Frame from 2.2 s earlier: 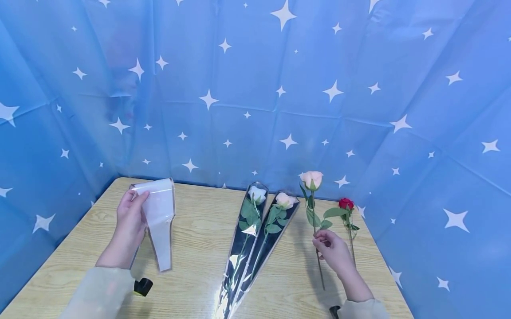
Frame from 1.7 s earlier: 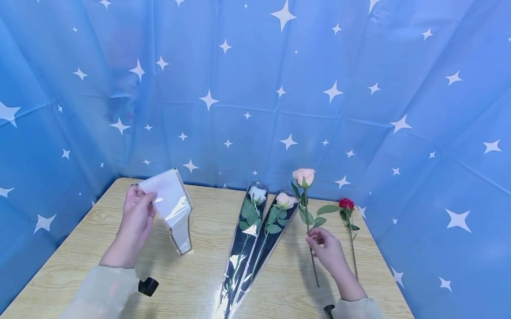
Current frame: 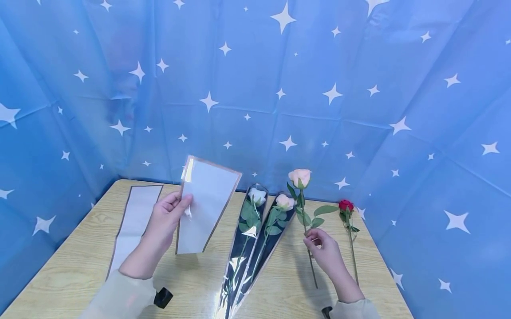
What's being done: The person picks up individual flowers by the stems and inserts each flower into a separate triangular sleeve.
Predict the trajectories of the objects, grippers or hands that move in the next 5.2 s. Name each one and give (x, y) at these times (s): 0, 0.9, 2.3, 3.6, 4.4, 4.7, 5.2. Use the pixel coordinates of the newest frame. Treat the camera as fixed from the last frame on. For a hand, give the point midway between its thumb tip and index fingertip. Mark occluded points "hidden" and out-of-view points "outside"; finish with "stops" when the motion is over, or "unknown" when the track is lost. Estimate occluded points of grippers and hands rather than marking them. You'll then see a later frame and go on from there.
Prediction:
peach rose with leafy stem: (303, 217) (296, 214) (295, 172) (311, 155) (305, 159) (289, 160) (275, 162)
white triangular flower sleeve: (201, 213) (210, 231) (225, 239) (229, 241) (231, 242) (233, 239) (236, 241)
left hand: (197, 198) (213, 209) (230, 219) (234, 226) (236, 225) (237, 223) (243, 225)
right hand: (312, 238) (302, 236) (291, 197) (285, 176) (279, 180) (271, 185) (261, 191)

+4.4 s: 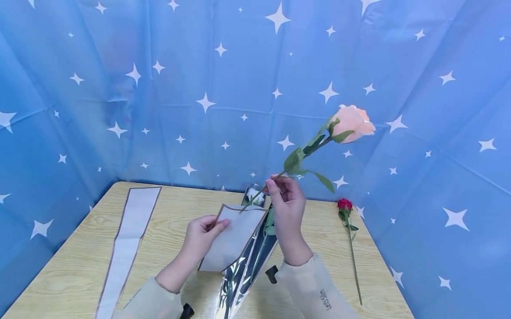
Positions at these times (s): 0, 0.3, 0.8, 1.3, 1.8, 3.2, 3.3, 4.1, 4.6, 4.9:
peach rose with leafy stem: (301, 158) (285, 159) (271, 162) (262, 160) (258, 166) (249, 175) (249, 173) (250, 177) (253, 181) (248, 186)
right hand: (276, 180) (267, 185) (258, 191) (251, 194) (249, 199) (248, 199) (250, 198) (250, 198) (258, 189) (252, 194)

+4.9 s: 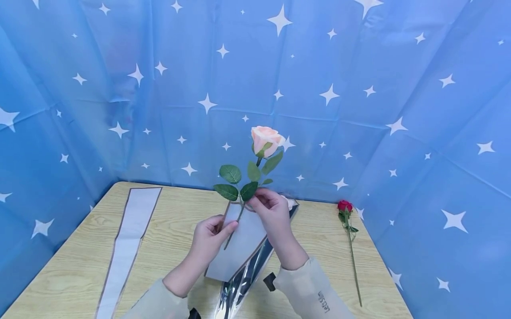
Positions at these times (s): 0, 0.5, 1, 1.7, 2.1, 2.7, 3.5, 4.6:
peach rose with leafy stem: (250, 186) (252, 188) (255, 188) (251, 192) (253, 194) (247, 198) (242, 202) (242, 206)
right hand: (254, 195) (259, 188) (261, 188) (257, 190) (264, 186) (259, 190) (256, 189) (260, 187)

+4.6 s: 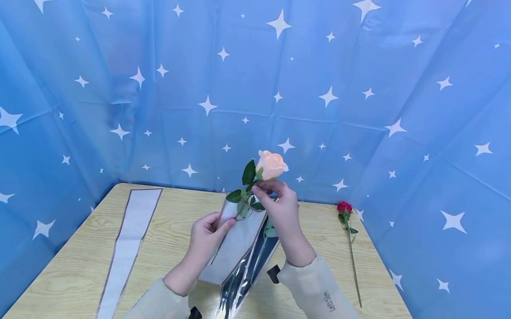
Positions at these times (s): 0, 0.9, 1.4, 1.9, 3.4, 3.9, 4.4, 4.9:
peach rose with leafy stem: (242, 206) (238, 213) (237, 215) (237, 218) (234, 220) (232, 224) stops
left hand: (239, 219) (238, 217) (237, 217) (236, 216) (234, 215) stops
right hand: (260, 188) (254, 194) (251, 195) (250, 197) (262, 185) (258, 190) (254, 192) (252, 194)

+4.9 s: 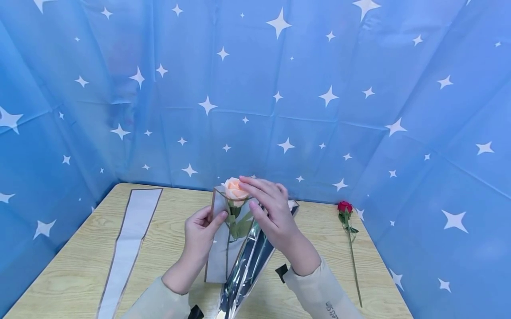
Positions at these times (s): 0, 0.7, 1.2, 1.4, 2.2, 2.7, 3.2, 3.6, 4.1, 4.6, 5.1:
peach rose with leafy stem: (231, 226) (229, 227) (230, 228) (231, 230) (228, 230) (225, 227) (231, 223) (238, 220) (240, 217) (246, 211) (248, 209)
white triangular flower sleeve: (227, 245) (226, 241) (226, 241) (227, 241) (224, 237) (223, 232) (229, 231) (237, 229) (237, 225) (244, 221) (247, 218)
left hand: (232, 211) (230, 207) (230, 206) (230, 204) (230, 202) (221, 197) (219, 188) (230, 198) (231, 201) (235, 208) (239, 215)
right hand: (251, 194) (247, 196) (245, 195) (244, 196) (243, 197) (266, 192) (250, 208) (261, 203) (265, 201) (271, 197) (274, 189)

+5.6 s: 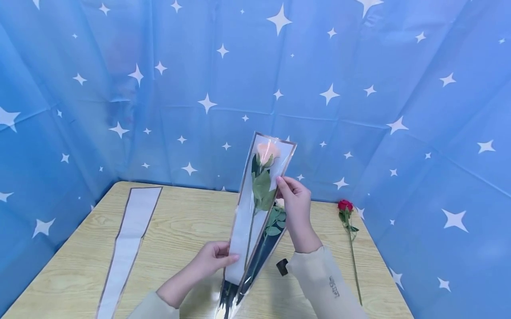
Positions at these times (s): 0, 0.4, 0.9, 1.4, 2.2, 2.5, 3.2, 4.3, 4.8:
peach rose with leafy stem: (257, 198) (256, 202) (251, 204) (241, 222) (234, 231) stops
white triangular flower sleeve: (253, 214) (251, 219) (247, 228) (239, 242) (234, 252) stops
left hand: (245, 255) (245, 264) (251, 271) (246, 279) (243, 286) (241, 284) (234, 271) (173, 232) (137, 227)
right hand: (283, 177) (280, 175) (270, 179) (261, 197) (243, 214) (243, 215) (252, 213) (344, 249) (368, 261)

